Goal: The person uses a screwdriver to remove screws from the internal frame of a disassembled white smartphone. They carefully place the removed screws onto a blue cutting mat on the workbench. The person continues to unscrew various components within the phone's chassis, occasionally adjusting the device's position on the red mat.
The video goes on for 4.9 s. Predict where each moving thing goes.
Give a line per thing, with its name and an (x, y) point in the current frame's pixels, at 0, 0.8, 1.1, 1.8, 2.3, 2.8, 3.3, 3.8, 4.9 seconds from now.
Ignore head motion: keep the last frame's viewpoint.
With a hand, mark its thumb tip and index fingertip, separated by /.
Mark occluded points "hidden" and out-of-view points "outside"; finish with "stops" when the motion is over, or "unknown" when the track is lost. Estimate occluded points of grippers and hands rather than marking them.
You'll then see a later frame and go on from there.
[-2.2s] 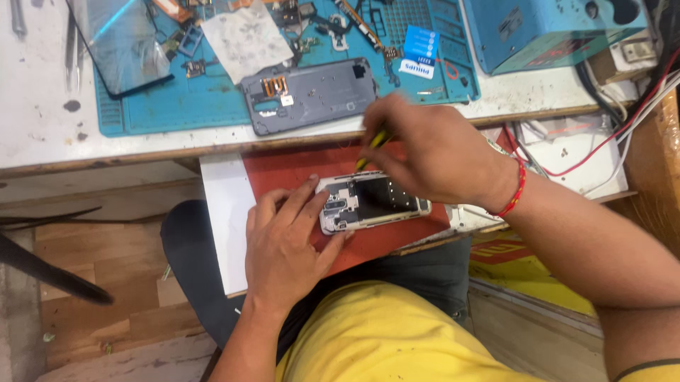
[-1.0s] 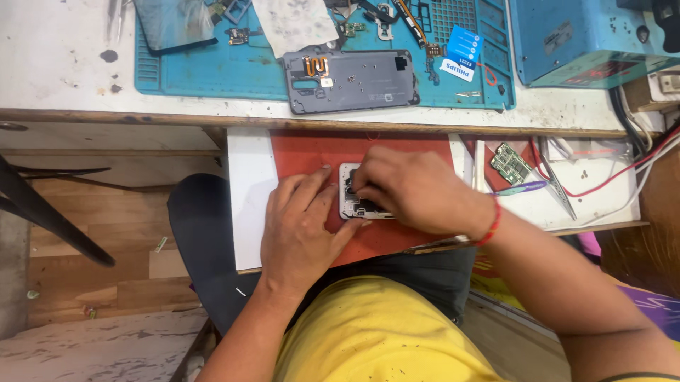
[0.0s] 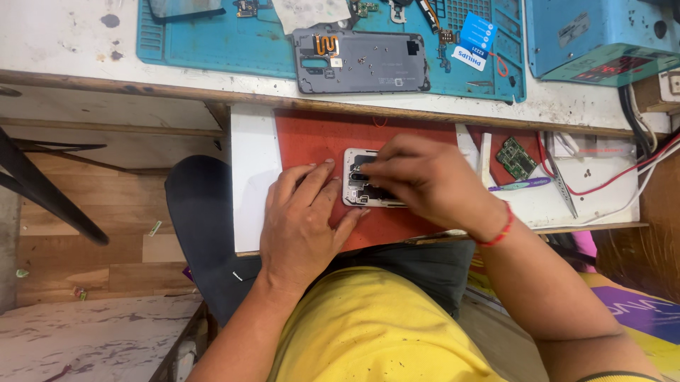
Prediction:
yellow and black screwdriver: hidden (400, 178) (402, 182) (381, 185) hidden hidden hidden hidden hidden
right hand: (380, 184)/(366, 171) (384, 190)/(431, 172) (383, 193)/(427, 178) (362, 192)/(382, 183) (382, 199)/(380, 172) (363, 186)/(363, 160) (373, 197)/(361, 168) (409, 49)/(414, 42) (385, 208)/(388, 200)

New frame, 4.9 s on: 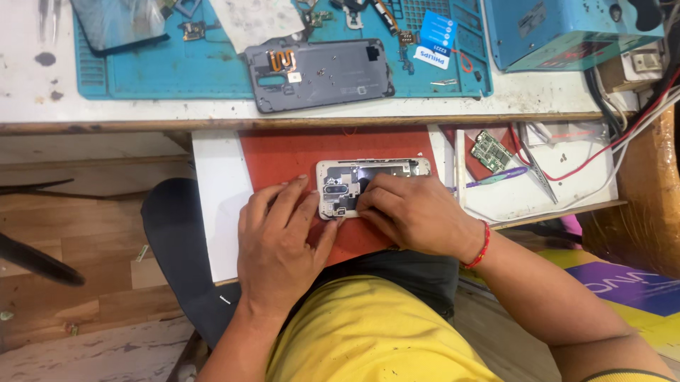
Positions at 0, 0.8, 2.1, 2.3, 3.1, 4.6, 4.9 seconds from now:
yellow and black screwdriver: hidden (459, 200) (408, 212) (405, 212) hidden (401, 67) hidden
right hand: (365, 216)/(366, 208) (436, 198)/(441, 174) (389, 215)/(436, 210) (384, 217)/(430, 209) (391, 225)/(376, 207) (386, 73)/(386, 63) (339, 53)/(344, 47)

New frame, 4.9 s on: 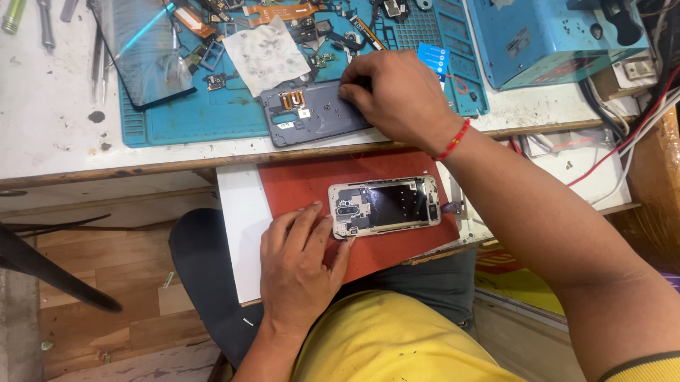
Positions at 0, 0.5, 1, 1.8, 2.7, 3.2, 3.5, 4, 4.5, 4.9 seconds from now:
yellow and black screwdriver: hidden hidden hidden hidden (486, 197) (474, 179) (474, 179) (452, 162) (457, 161) (444, 172)
opened white smartphone: (385, 207) (385, 206) (374, 213) (373, 214) (372, 211) stops
left hand: (350, 244)/(328, 218) (359, 247)/(337, 191) (340, 252)/(330, 194) (345, 251)/(330, 206) (421, 238)/(416, 208) (420, 239)/(416, 209) (422, 239)/(416, 210) (417, 236)/(411, 220) stops
right hand: (345, 90)/(349, 84) (356, 102)/(365, 100) (436, 196)/(438, 192) (432, 196)/(423, 188) (472, 201)/(519, 188) (459, 185)/(504, 177) (455, 186)/(501, 178) (444, 179)/(450, 159) (455, 183)/(451, 163) (447, 173)/(455, 160)

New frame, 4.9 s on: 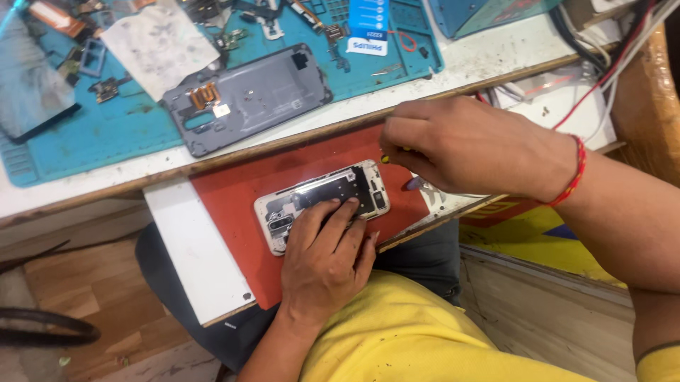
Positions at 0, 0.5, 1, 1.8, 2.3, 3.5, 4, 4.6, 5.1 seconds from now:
yellow and black screwdriver: (388, 158) (385, 114) hidden hidden hidden hidden hidden (441, 189) (417, 176)
opened white smartphone: (322, 207) (318, 213) (309, 218) (310, 213) (316, 212) stops
left hand: (371, 233)/(360, 216) (328, 243)/(305, 216) (304, 242)/(279, 221) (317, 247)/(287, 212) stops
right hand: (392, 159)/(399, 142) (376, 103)/(384, 67) (254, 108)/(258, 99) (359, 163)/(366, 158) (376, 193)/(372, 185) (366, 182)/(370, 176) (370, 186)/(370, 180) (438, 183)/(469, 179) (402, 183)/(447, 174)

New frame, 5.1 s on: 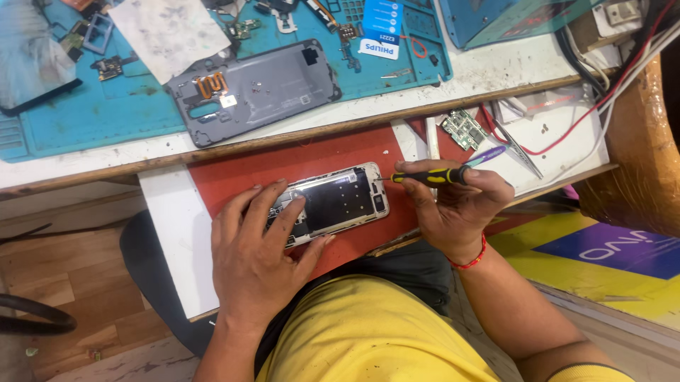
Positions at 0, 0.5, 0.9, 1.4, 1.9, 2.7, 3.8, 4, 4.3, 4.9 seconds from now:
yellow and black screwdriver: (428, 176) (425, 179) (389, 176) (416, 165) (429, 126) hidden hidden hidden hidden hidden
left hand: (323, 240)/(300, 204) (323, 241)/(299, 204) (320, 238)/(295, 203) (318, 243)/(296, 204) (308, 249)/(267, 204) (300, 246)/(272, 210) (299, 246)/(273, 210) (300, 241)/(274, 213) (303, 230)/(278, 204) (300, 242)/(272, 205)
right hand: (411, 183)/(460, 175) (407, 182)/(430, 164) (393, 186)/(398, 169) (392, 183)/(410, 161) (411, 99)/(431, 72) (263, 86)/(272, 87) (390, 206)/(380, 198) (389, 220)/(387, 213) (390, 212)/(394, 206) (376, 198)/(381, 191)

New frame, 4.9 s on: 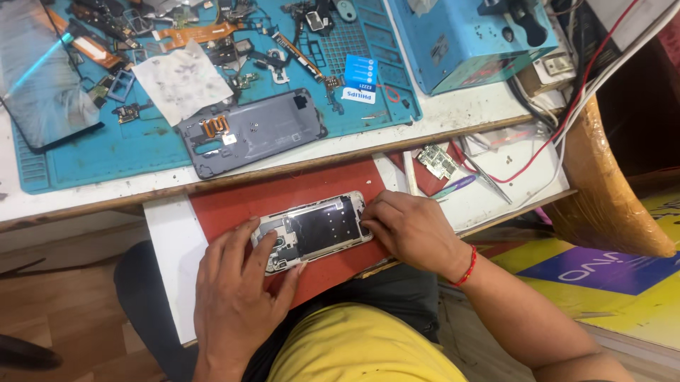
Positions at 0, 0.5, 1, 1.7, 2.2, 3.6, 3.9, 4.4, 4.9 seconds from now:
opened white smartphone: (313, 231) (311, 230) (311, 228) (313, 229) (316, 224) (316, 224) (314, 220) (316, 206) (298, 197)
left hand: (297, 267)/(271, 232) (298, 265)/(272, 231) (298, 266)/(272, 229) (301, 264)/(273, 229) (337, 242)/(332, 225) unknown
right hand: (366, 225)/(371, 218) (370, 230)/(362, 220) (369, 227)/(361, 215) (372, 211)/(372, 205) (359, 234)/(358, 226) (346, 237)/(367, 233) (380, 231)/(386, 223) (387, 232)/(390, 224) (379, 224)/(381, 219)

